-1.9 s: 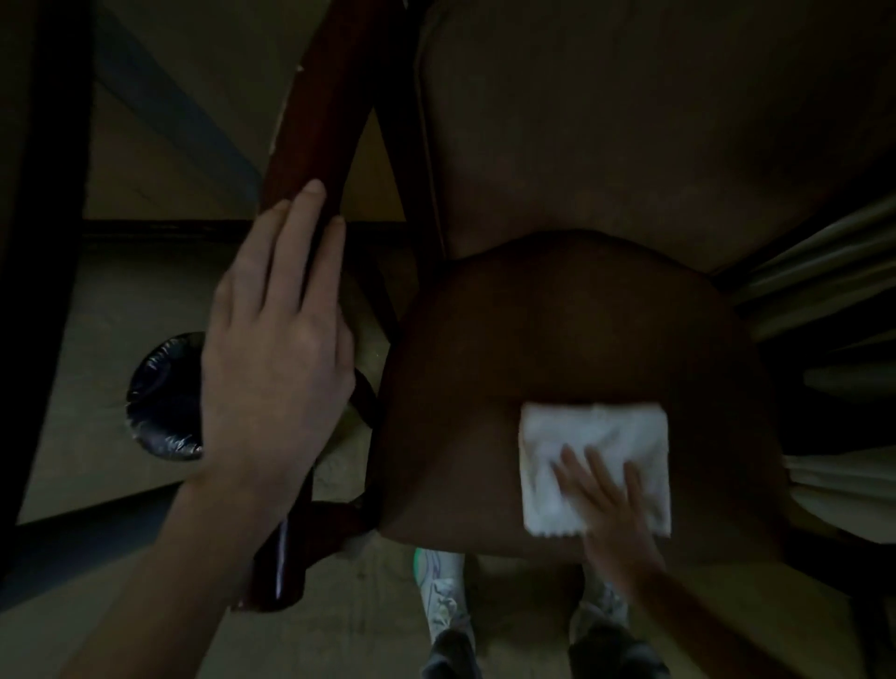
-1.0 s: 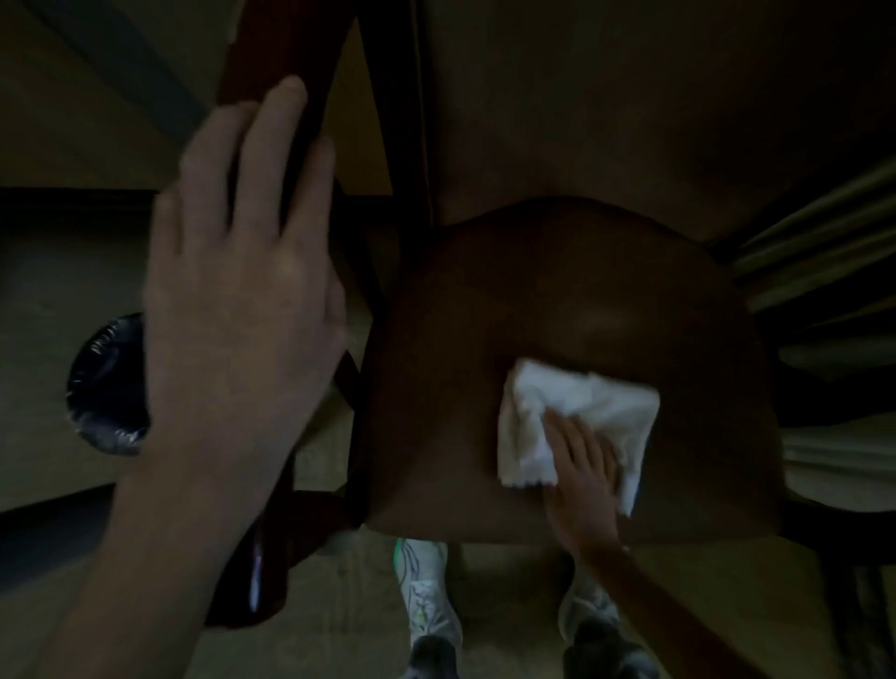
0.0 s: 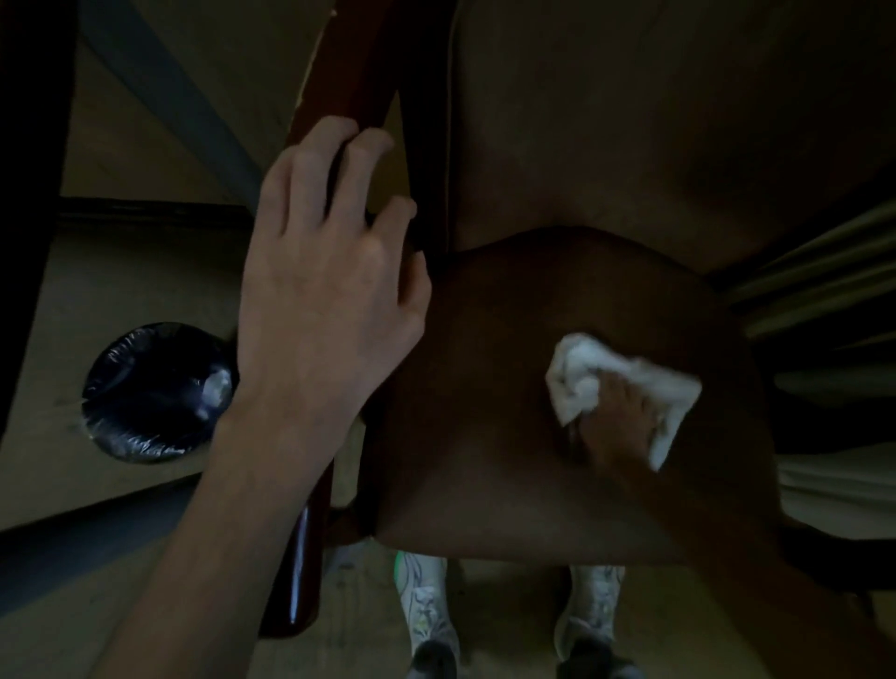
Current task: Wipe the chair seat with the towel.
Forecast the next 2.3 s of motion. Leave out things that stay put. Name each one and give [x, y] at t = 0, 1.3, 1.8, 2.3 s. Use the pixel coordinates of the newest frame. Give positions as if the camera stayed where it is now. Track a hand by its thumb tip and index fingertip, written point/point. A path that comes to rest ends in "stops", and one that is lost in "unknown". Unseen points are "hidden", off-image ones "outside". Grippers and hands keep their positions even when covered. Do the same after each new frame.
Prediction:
white towel: [620, 392] [606, 445] [617, 397] [628, 415]
left hand: [414, 241]/[387, 210] [430, 245]/[390, 216] [432, 235]/[401, 200] [447, 257]/[406, 228]
right hand: [608, 368]/[649, 351] [576, 439]/[569, 411] [590, 403]/[595, 380] [585, 431]/[591, 401]

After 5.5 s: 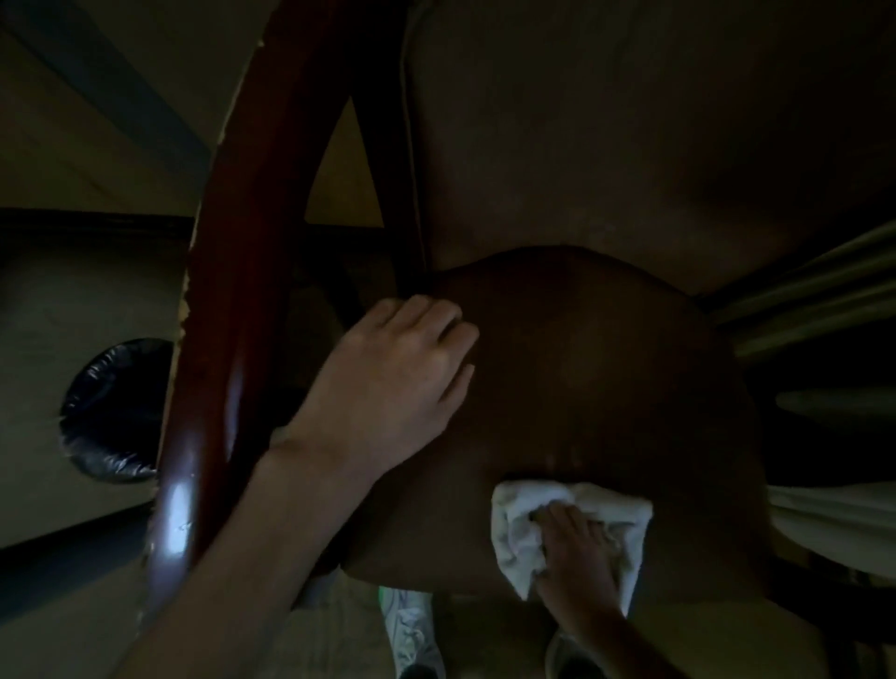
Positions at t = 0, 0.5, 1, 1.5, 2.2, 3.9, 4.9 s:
white towel: [571, 535] [559, 529] [574, 532] [570, 476] [585, 461] [583, 554] [683, 467]
left hand: [473, 362]/[476, 324] [501, 474]/[500, 434] [539, 529]/[543, 490] [539, 533]/[551, 495] [567, 479]/[569, 469] [578, 587]/[572, 543] [715, 327]/[648, 344]
right hand: [540, 555]/[538, 511] [509, 587]/[513, 529] [516, 563]/[512, 503] [590, 533]/[575, 477] [598, 526]/[584, 463] [592, 588]/[568, 550] [840, 446]/[670, 450]

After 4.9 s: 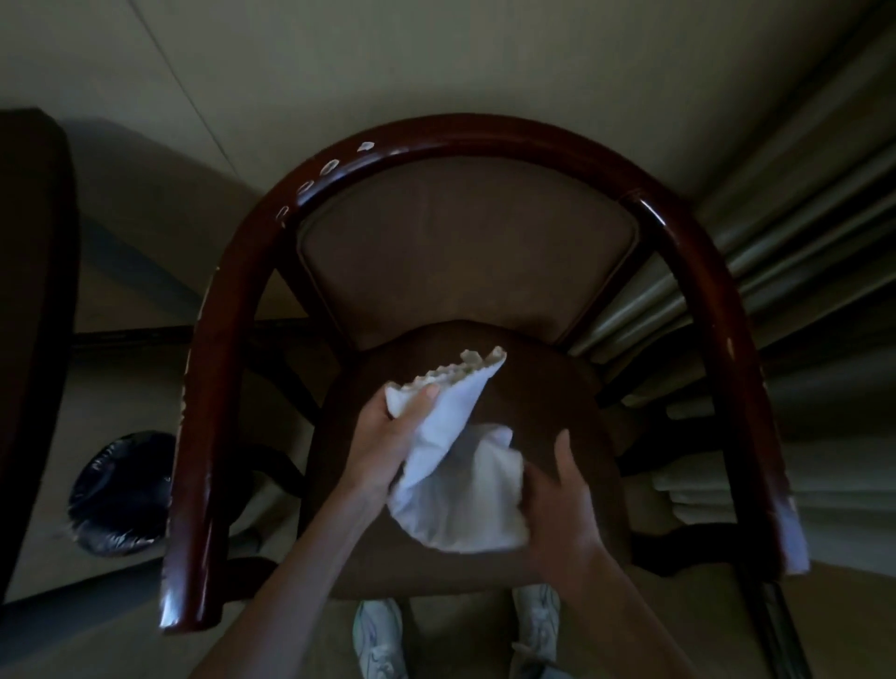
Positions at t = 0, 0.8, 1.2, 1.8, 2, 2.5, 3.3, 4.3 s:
white towel: [456, 459] [475, 379] [507, 464] [499, 460] [503, 456] [532, 486] [544, 479] [373, 414]
left hand: [438, 385]/[435, 394] [402, 292]/[434, 303] [450, 431]/[445, 419] [474, 459]/[462, 414] [472, 477]/[465, 422] [497, 458]/[480, 445] [534, 500]/[532, 466] [364, 452]/[356, 411]
right hand: [529, 436]/[476, 454] [495, 432]/[492, 382] [499, 425]/[496, 405] [516, 472]/[525, 405] [531, 465]/[539, 427] [558, 449]/[566, 433] [560, 495]/[564, 451] [366, 431]/[372, 399]

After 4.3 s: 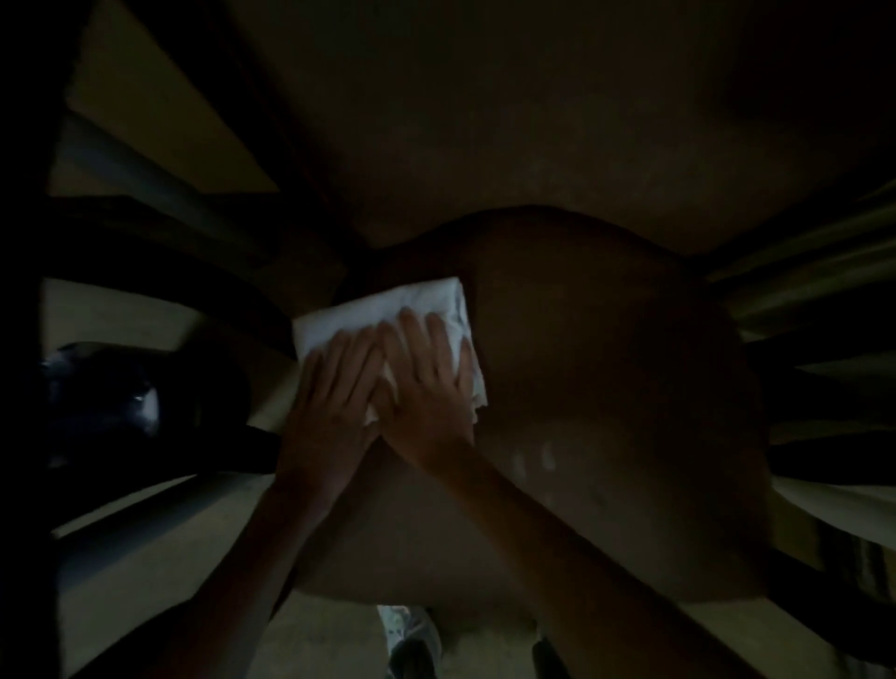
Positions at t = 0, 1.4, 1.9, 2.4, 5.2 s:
white towel: [392, 353] [560, 486] [610, 520] [438, 520] hidden
left hand: [378, 409]/[365, 346] [568, 562]/[570, 500] [571, 572]/[598, 516] [446, 571]/[441, 520] unknown
right hand: [380, 381]/[390, 329] [577, 539]/[588, 479] [589, 572]/[606, 518] [451, 566]/[458, 514] unknown

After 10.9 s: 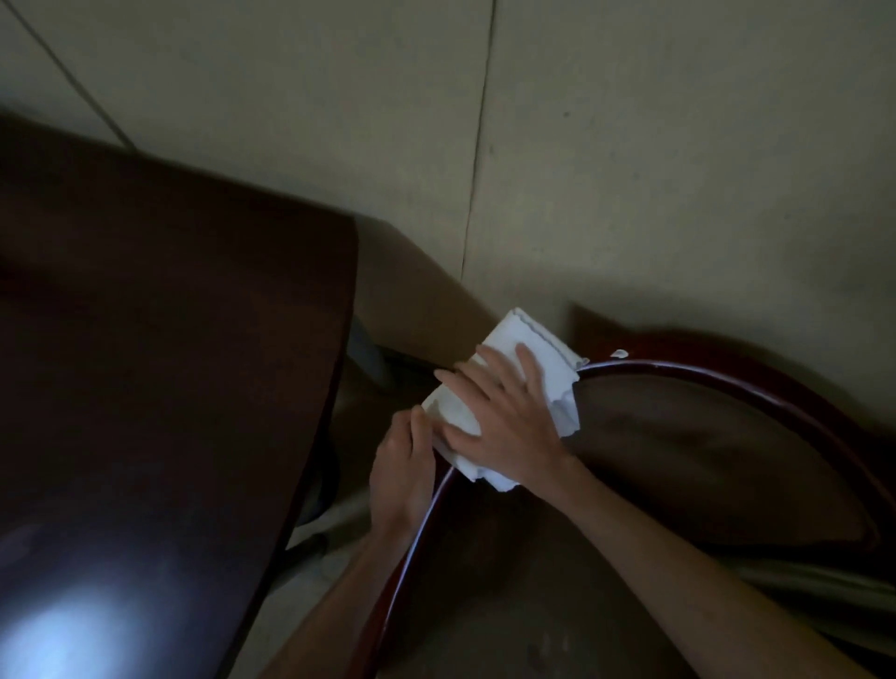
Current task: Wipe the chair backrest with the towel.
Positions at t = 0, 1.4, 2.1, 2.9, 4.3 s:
white towel: [511, 396] [820, 438] [685, 365] [606, 363] [696, 402]
left hand: [417, 411]/[436, 424] [525, 398]/[514, 361] [488, 438]/[469, 396] [498, 423]/[485, 374] [699, 407]/[658, 369]
right hand: [438, 424]/[446, 380] [806, 388]/[822, 404] [639, 340]/[655, 343] [548, 357]/[560, 338] [776, 309]/[710, 305]

